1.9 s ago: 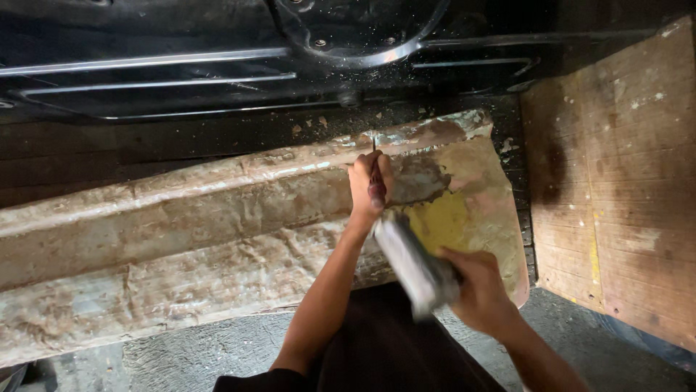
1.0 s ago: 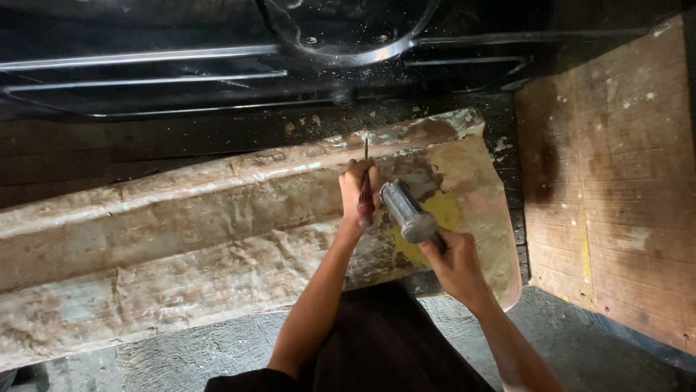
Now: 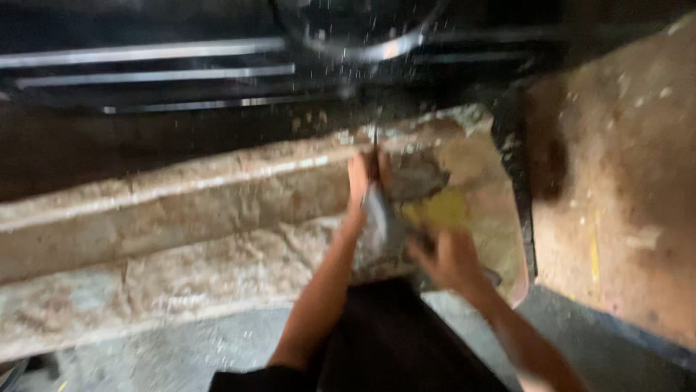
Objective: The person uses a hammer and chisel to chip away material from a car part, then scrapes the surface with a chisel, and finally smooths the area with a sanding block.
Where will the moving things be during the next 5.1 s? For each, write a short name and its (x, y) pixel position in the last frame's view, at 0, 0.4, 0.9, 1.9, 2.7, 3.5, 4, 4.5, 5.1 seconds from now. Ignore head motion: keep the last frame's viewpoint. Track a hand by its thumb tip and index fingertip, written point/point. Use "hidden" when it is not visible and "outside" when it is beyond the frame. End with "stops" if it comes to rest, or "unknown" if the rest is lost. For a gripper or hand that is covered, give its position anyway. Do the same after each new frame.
metal hammer: (400, 229) (428, 235) (430, 233) (428, 230) (401, 227) (418, 231) stops
red-handled chisel: (373, 169) (375, 184) (378, 180) (375, 179) (369, 166) (366, 176) stops
left hand: (381, 151)/(380, 157) (384, 169)/(383, 171) (389, 162)/(387, 160) (384, 158)/(384, 159) (381, 150)/(379, 148) (375, 161)/(375, 165) (377, 157)/(376, 163) (379, 159)/(379, 157) (380, 160)/(381, 160)
right hand: (408, 256)/(420, 238) (428, 252)/(427, 245) (429, 251)/(428, 256) (426, 247)/(427, 251) (406, 245)/(416, 231) (418, 246)/(417, 238) (418, 252)/(416, 240) (418, 255)/(418, 252) (419, 253)/(420, 251)

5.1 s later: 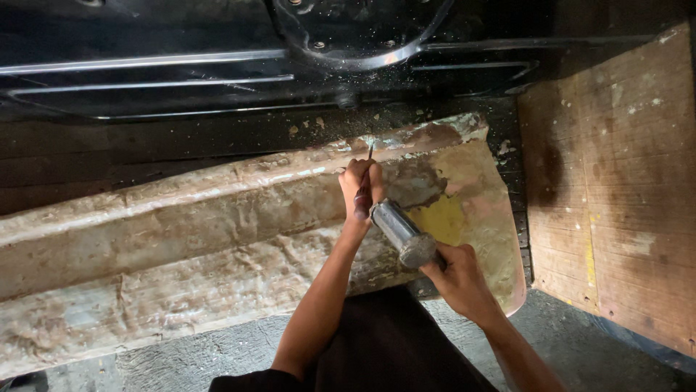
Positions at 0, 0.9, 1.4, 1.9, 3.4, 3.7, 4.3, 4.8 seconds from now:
metal hammer: (415, 242) (415, 238) (400, 230) (405, 236) (428, 260) (457, 303) (430, 220) (433, 226)
red-handled chisel: (365, 184) (371, 183) (365, 166) (372, 178) (374, 178) (371, 174) (355, 175) (369, 182)
left hand: (376, 167)/(377, 167) (380, 170)/(377, 178) (376, 156)/(374, 161) (380, 176)/(375, 181) (381, 161)/(381, 164) (378, 152)/(378, 161) (361, 155)/(364, 158) (377, 167)/(376, 173)
right hand: (417, 260)/(418, 258) (417, 256)/(417, 259) (400, 247)/(414, 230) (409, 253)/(413, 235) (435, 276)/(437, 247) (440, 303)/(438, 267) (424, 231)/(432, 243) (431, 241)/(439, 258)

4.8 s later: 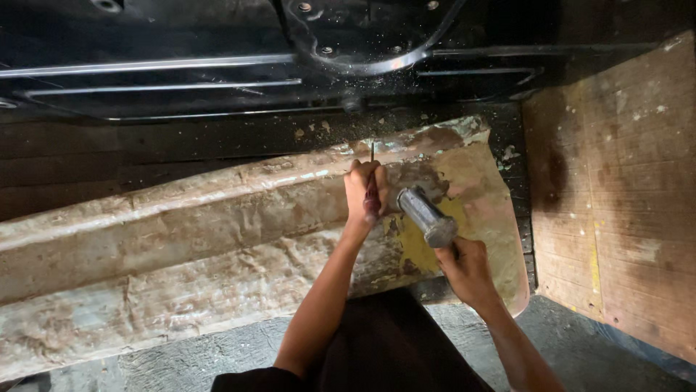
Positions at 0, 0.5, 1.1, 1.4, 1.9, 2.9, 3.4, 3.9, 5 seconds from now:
metal hammer: (436, 229) (410, 254) (431, 224) (428, 224) (426, 241) (408, 234) (378, 239) (285, 252) (245, 276)
red-handled chisel: (372, 185) (376, 177) (363, 191) (364, 189) (375, 181) (348, 192) (311, 241) (277, 241) (284, 230)
long rusty car body panel: (268, 241) (268, 241) (268, 241) (268, 241) (268, 241) (268, 241) (268, 241) (268, 241) (221, 242)
left hand: (380, 170)/(379, 176) (376, 158)/(373, 162) (372, 174)/(373, 177) (374, 174)/(374, 176) (383, 166)/(382, 174) (361, 177)/(365, 184) (314, 221)/(301, 215) (276, 223)/(269, 226) (282, 219)/(274, 216)
right hand: (433, 244)/(442, 261) (417, 254)/(426, 251) (425, 238)/(431, 257) (425, 243)/(434, 263) (424, 261)/(424, 265) (404, 233)/(413, 246) (383, 230)/(393, 234) (321, 230)/(334, 216) (303, 252)/(299, 238)

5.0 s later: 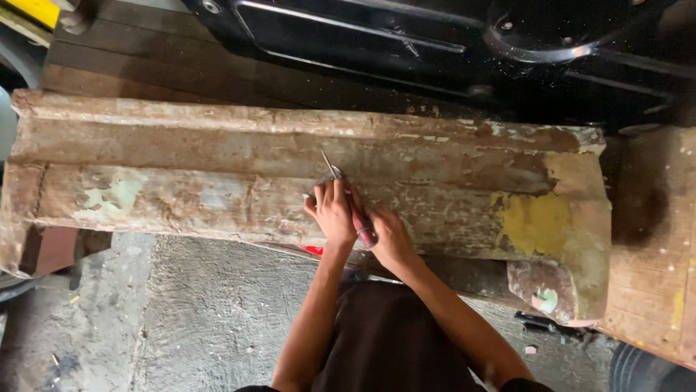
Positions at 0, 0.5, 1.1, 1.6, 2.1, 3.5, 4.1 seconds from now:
red-handled chisel: (350, 201) (363, 201) (403, 195) (452, 209) (445, 216) (355, 199) (482, 182)
long rusty car body panel: (315, 183) (317, 183) (344, 192) (350, 190) (349, 188) (340, 193) (340, 193)
left hand: (351, 190)/(346, 185) (358, 192)/(356, 184) (402, 201)/(403, 180) (458, 207)/(456, 196) (450, 209)/(449, 200) (352, 201)/(354, 177) (426, 208)/(429, 177)
right hand: (361, 227)/(362, 212) (391, 178)/(395, 153) (430, 187)/(433, 170) (483, 195)/(485, 179) (473, 191)/(470, 169) (360, 224)/(362, 214) (476, 201)/(488, 191)

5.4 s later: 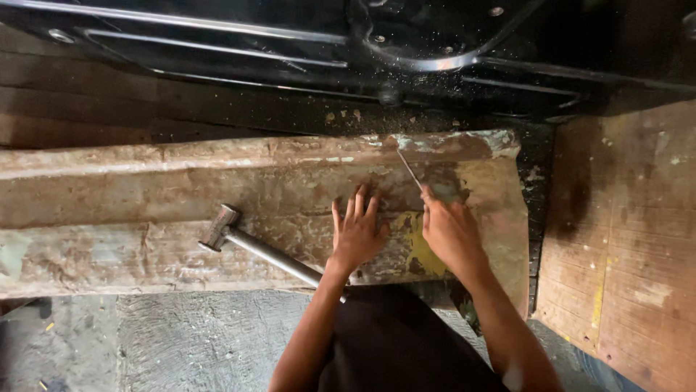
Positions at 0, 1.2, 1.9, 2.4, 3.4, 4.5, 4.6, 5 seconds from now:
red-handled chisel: (419, 184) (424, 201) (459, 165) (467, 184) (468, 181) (469, 156) (478, 172) (463, 162)
left hand: (386, 225)/(376, 191) (384, 219)/(375, 187) (409, 216)/(403, 187) (408, 216)/(401, 188) (403, 217)/(397, 189) stops
right hand: (425, 204)/(424, 184) (429, 218)/(425, 202) (460, 182)/(461, 178) (466, 197)/(464, 195) (472, 200)/(468, 198) (476, 173)/(472, 168) (486, 200)/(483, 191) (463, 172)/(458, 166)

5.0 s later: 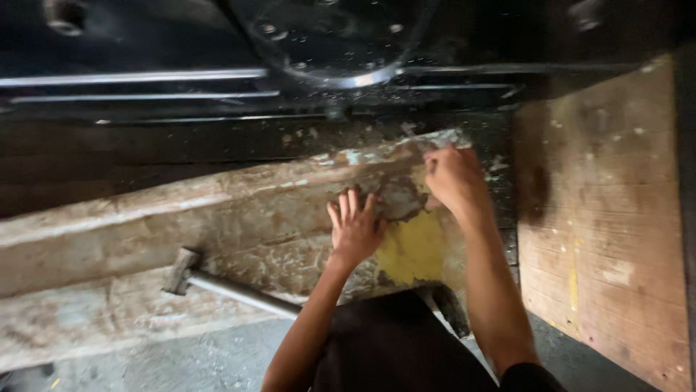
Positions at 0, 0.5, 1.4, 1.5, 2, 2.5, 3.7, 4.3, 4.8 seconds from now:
red-handled chisel: (431, 159) (439, 179) (475, 183) (443, 168) (452, 174) (444, 170) (468, 173) (453, 174) (448, 178)
right hand: (433, 169)/(427, 163) (441, 189)/(440, 180) (478, 195)/(474, 188) (445, 170)/(441, 167) (461, 188)/(461, 183) (453, 182)/(453, 180) (477, 182)/(474, 178) (456, 181)/(456, 179) (452, 190)/(449, 187)

